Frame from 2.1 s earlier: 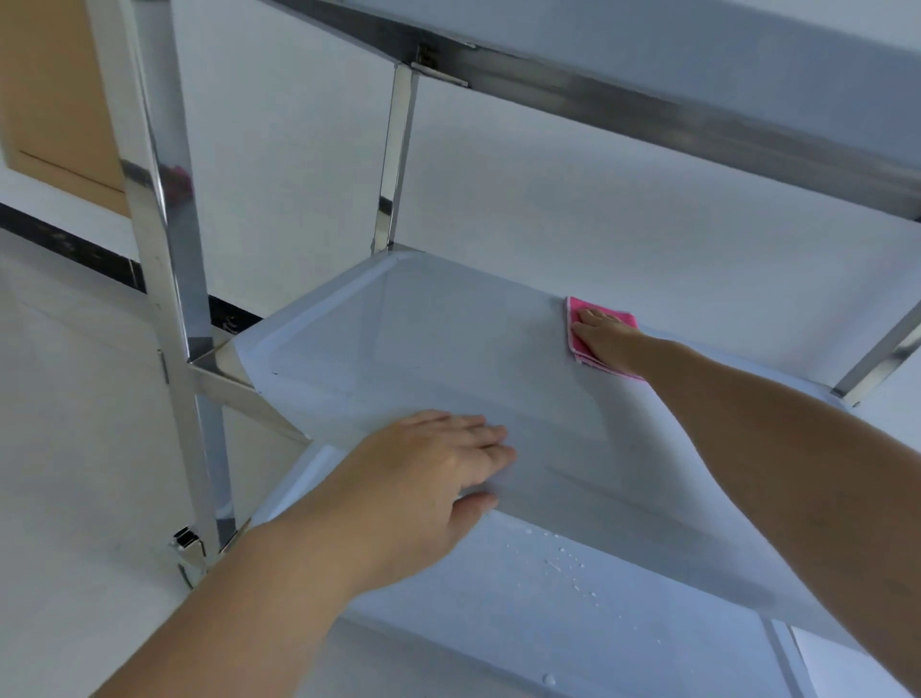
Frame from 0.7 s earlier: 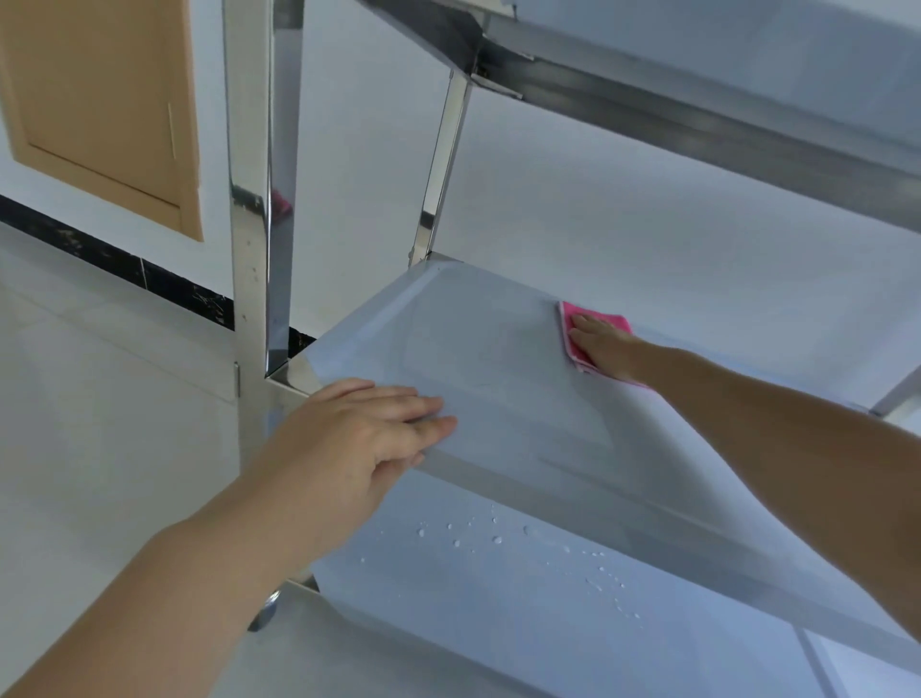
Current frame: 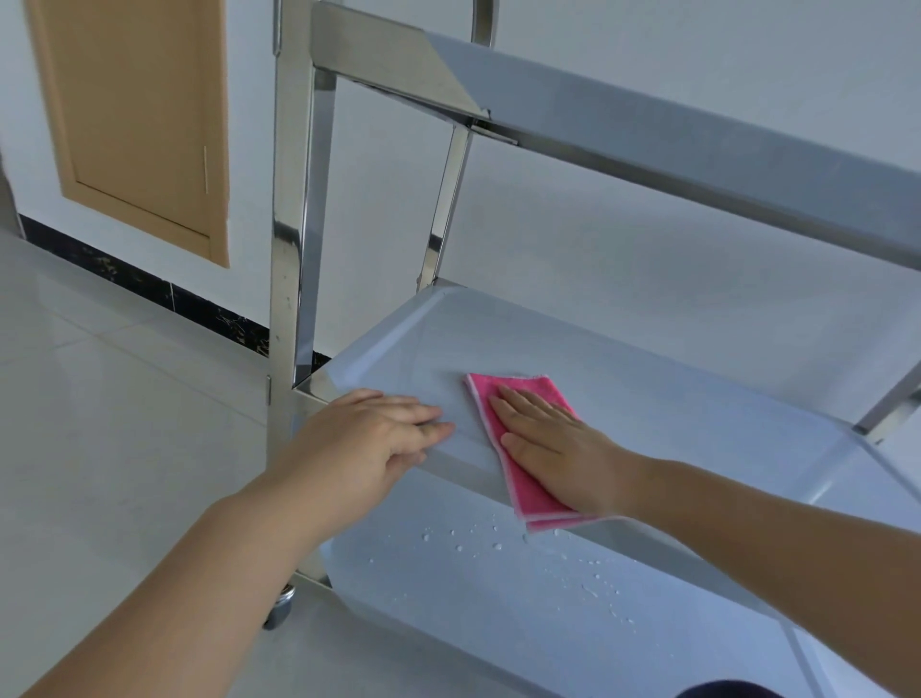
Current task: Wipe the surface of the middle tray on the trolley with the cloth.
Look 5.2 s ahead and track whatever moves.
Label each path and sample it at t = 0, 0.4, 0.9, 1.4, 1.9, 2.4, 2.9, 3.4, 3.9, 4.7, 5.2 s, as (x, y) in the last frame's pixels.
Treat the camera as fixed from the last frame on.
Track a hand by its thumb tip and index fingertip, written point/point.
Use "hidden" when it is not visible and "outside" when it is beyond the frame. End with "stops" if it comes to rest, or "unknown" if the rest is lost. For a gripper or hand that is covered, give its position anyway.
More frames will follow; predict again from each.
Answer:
pink cloth: (530, 446) (502, 448) (486, 363) (504, 322) (472, 308) (434, 333) (417, 369) (393, 423) (407, 427) (430, 436) (456, 408)
left hand: (422, 448)/(447, 436) (384, 429)/(406, 404) (385, 429)/(406, 413) (387, 432)/(413, 417) (391, 433)/(414, 420) (388, 435)/(406, 419) (332, 443)/(357, 422) (300, 439)/(325, 430) (310, 429)/(345, 422) (396, 434)/(397, 401) (397, 384)/(429, 362)
right hand: (492, 446)/(486, 407) (477, 434)/(459, 390) (475, 365)/(462, 341) (491, 333)/(480, 313) (457, 326)/(449, 301) (432, 342)/(411, 315) (405, 381)/(392, 357) (363, 425)/(332, 372) (435, 417)/(387, 381) (448, 462)/(421, 411) (476, 433)/(464, 392)

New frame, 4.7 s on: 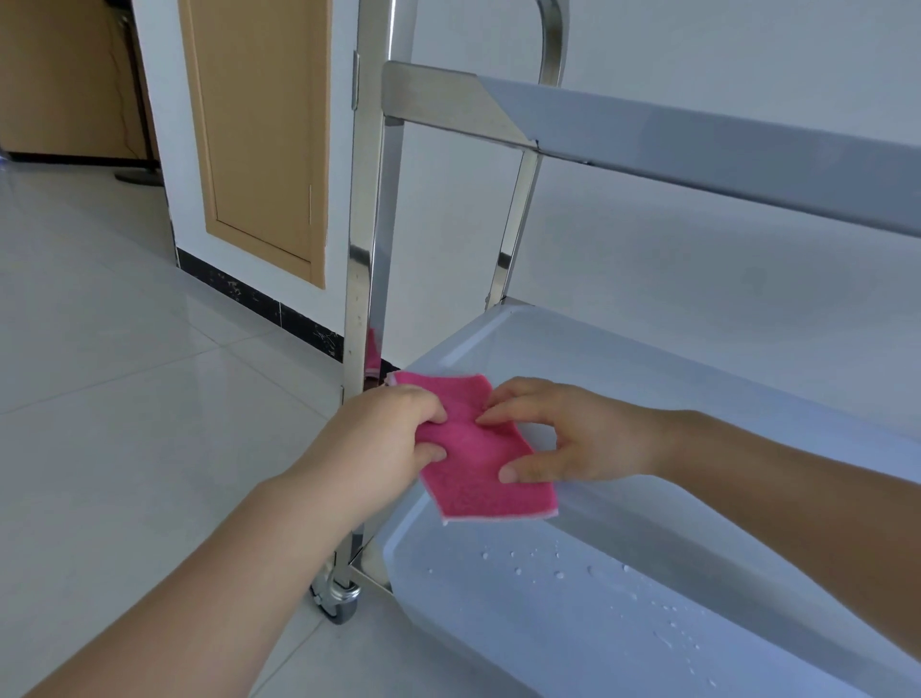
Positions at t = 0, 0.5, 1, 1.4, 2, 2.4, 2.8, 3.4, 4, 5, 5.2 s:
pink cloth: (478, 449) (499, 422) (528, 389) (591, 289) (547, 283) (525, 294) (551, 304) (585, 316) (622, 329) (675, 348) (694, 355)
left hand: (445, 445)/(449, 412) (445, 396)/(473, 375) (503, 371)/(514, 355) (499, 361)/(500, 352) (508, 371)/(510, 358) (505, 373)/(510, 365) (501, 378)/(510, 375) (518, 384)/(527, 389) (594, 396)/(597, 399) (647, 410)/(656, 407) (671, 415)/(674, 417)
right hand: (492, 476)/(471, 424) (518, 448)/(508, 407) (534, 389)/(518, 357) (606, 287)/(589, 266) (550, 272)/(543, 269) (518, 290)/(522, 300) (545, 303)/(547, 315) (572, 310)/(579, 329) (610, 322)/(610, 338) (667, 346)/(658, 357) (690, 353)/(676, 364)

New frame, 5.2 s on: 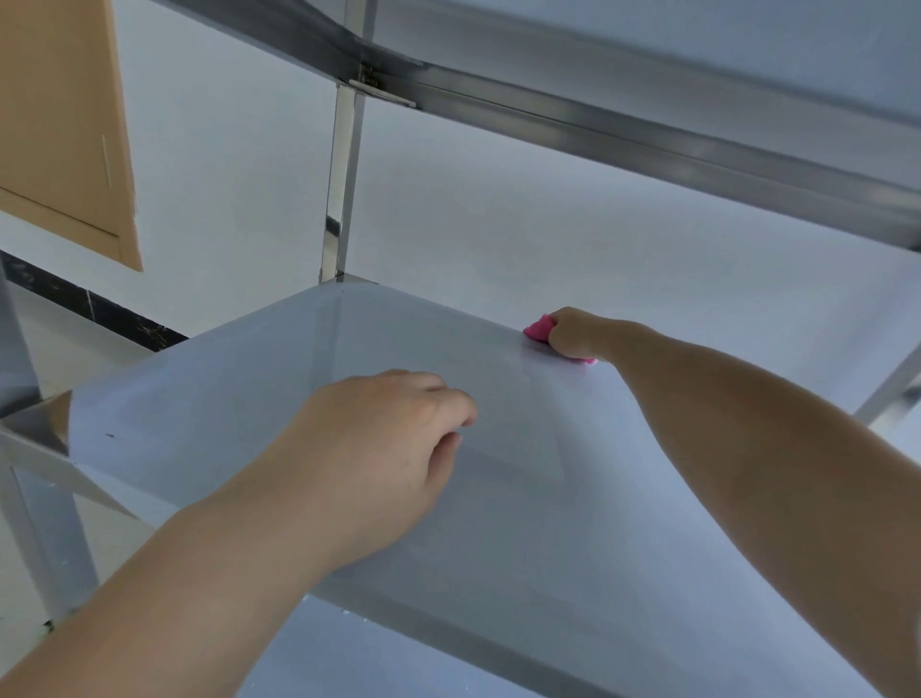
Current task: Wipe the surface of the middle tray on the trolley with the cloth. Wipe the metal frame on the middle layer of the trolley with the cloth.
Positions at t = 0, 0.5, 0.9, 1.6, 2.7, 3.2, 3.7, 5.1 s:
pink cloth: (548, 334) (588, 348) (608, 357) (665, 377) (756, 408) (804, 428) (617, 327) hidden
left hand: (455, 413)/(476, 412) (516, 421)/(534, 412) (545, 429)/(563, 421) (588, 452)/(592, 445) (611, 468)/(620, 462) (626, 467)/(633, 460) (479, 382)/(494, 370) unknown
right hand: (543, 332)/(532, 344) (575, 344)/(573, 359) (593, 352)/(586, 366) (664, 375)/(648, 387) (731, 407)/(741, 424) (801, 425)/(799, 444) (665, 328)/(607, 313) unknown

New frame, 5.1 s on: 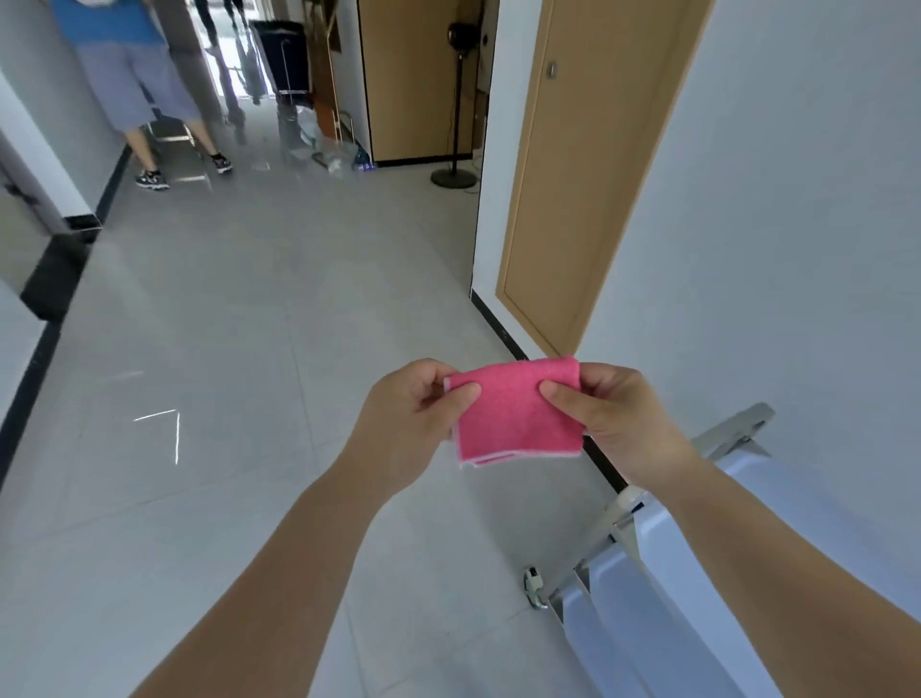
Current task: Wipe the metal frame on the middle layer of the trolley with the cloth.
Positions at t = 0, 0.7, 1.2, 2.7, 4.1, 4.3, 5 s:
pink cloth: (515, 412) (589, 291) (557, 281) (676, 380) (720, 450) (722, 450) (718, 461)
left hand: (472, 387)/(469, 397) (563, 264)/(567, 263) (540, 273)/(548, 267) (678, 365)/(689, 368) (705, 444)/(708, 443) (688, 459)/(689, 460) (662, 476)/(664, 481)
right hand: (542, 388)/(534, 381) (611, 272)/(602, 277) (578, 265)/(569, 273) (663, 398)/(680, 391) (727, 440)/(736, 448) (727, 437)/(739, 450) (723, 450)/(728, 458)

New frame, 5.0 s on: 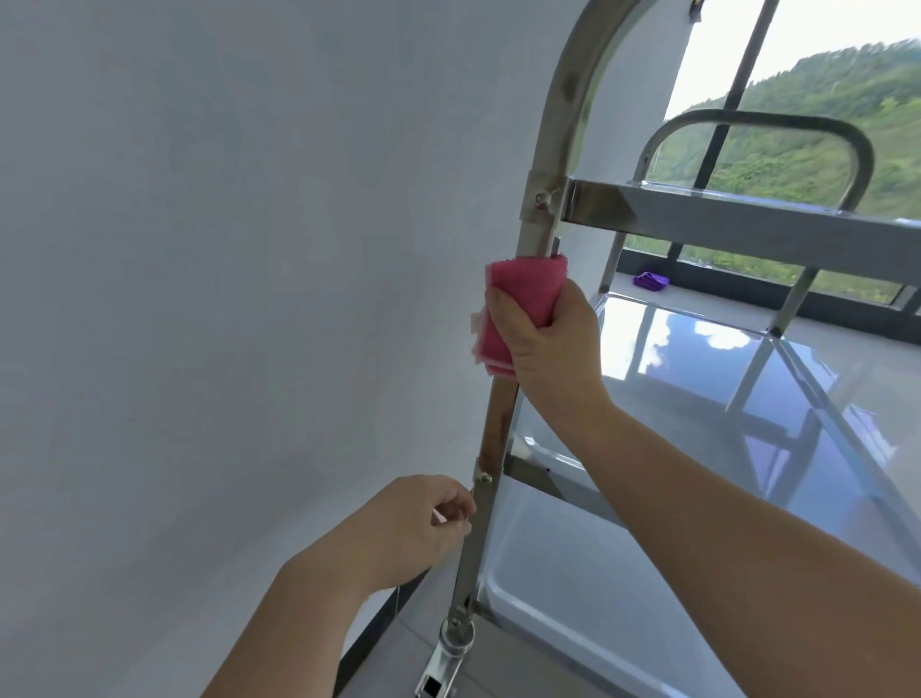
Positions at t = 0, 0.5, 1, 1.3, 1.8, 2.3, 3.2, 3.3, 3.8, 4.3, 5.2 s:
pink cloth: (521, 311) (497, 430) (525, 273) (571, 329) (839, 486) outside outside outside outside outside (586, 501)
left hand: (472, 514)/(482, 509) (455, 512)/(471, 512) (477, 519)/(490, 510) (519, 515)/(531, 511) (677, 537)/(696, 540) (825, 583)/(860, 594) (800, 588)/(828, 594) (794, 584)/(817, 593) (785, 582)/(810, 595) (778, 576)/(801, 587) (491, 483)/(481, 490)
right hand: (491, 291)/(510, 288) (465, 419)/(489, 406) (495, 235)/(520, 236) (543, 306)/(573, 278) (808, 456)/(850, 417) outside outside outside outside outside (599, 515)/(568, 487)

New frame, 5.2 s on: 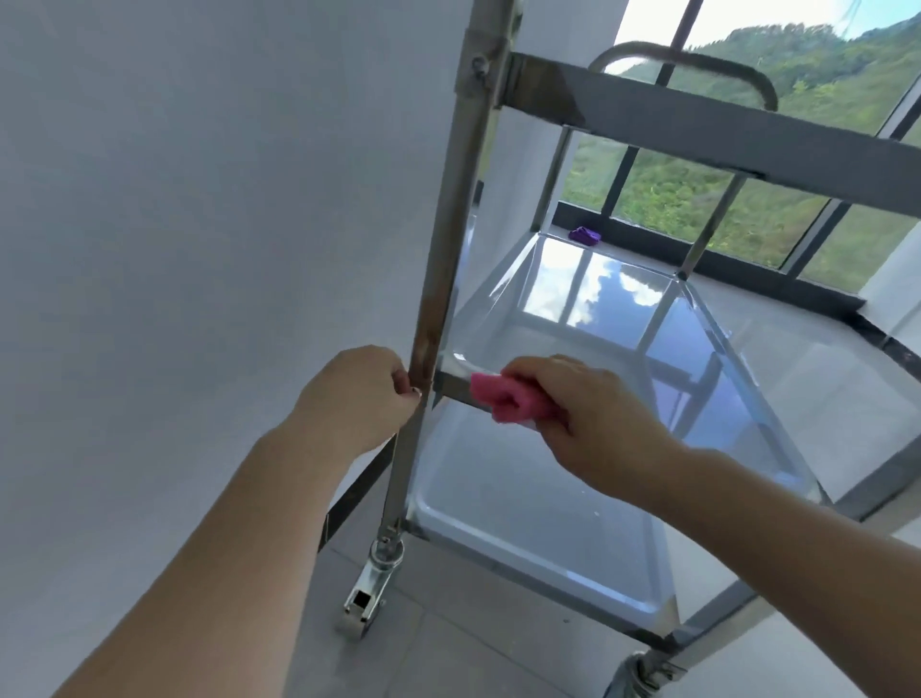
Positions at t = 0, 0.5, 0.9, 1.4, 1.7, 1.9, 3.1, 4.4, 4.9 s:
pink cloth: (511, 397) (445, 388) (456, 383) (479, 390) (505, 399) (529, 410) (728, 487) (519, 387) hidden
left hand: (419, 390)/(409, 396) (421, 394)/(433, 357) (440, 393)/(434, 349) (430, 401)/(429, 353) (417, 449)/(407, 432) (413, 465)/(396, 470) (562, 527)/(563, 506) (495, 396)/(493, 367) unknown
right hand: (522, 410)/(494, 383) (459, 399)/(432, 398) (473, 429)/(445, 397) (510, 435)/(471, 407) (535, 445)/(494, 415) (557, 453)/(518, 426) (750, 533)/(715, 515) (524, 378)/(507, 364) unknown

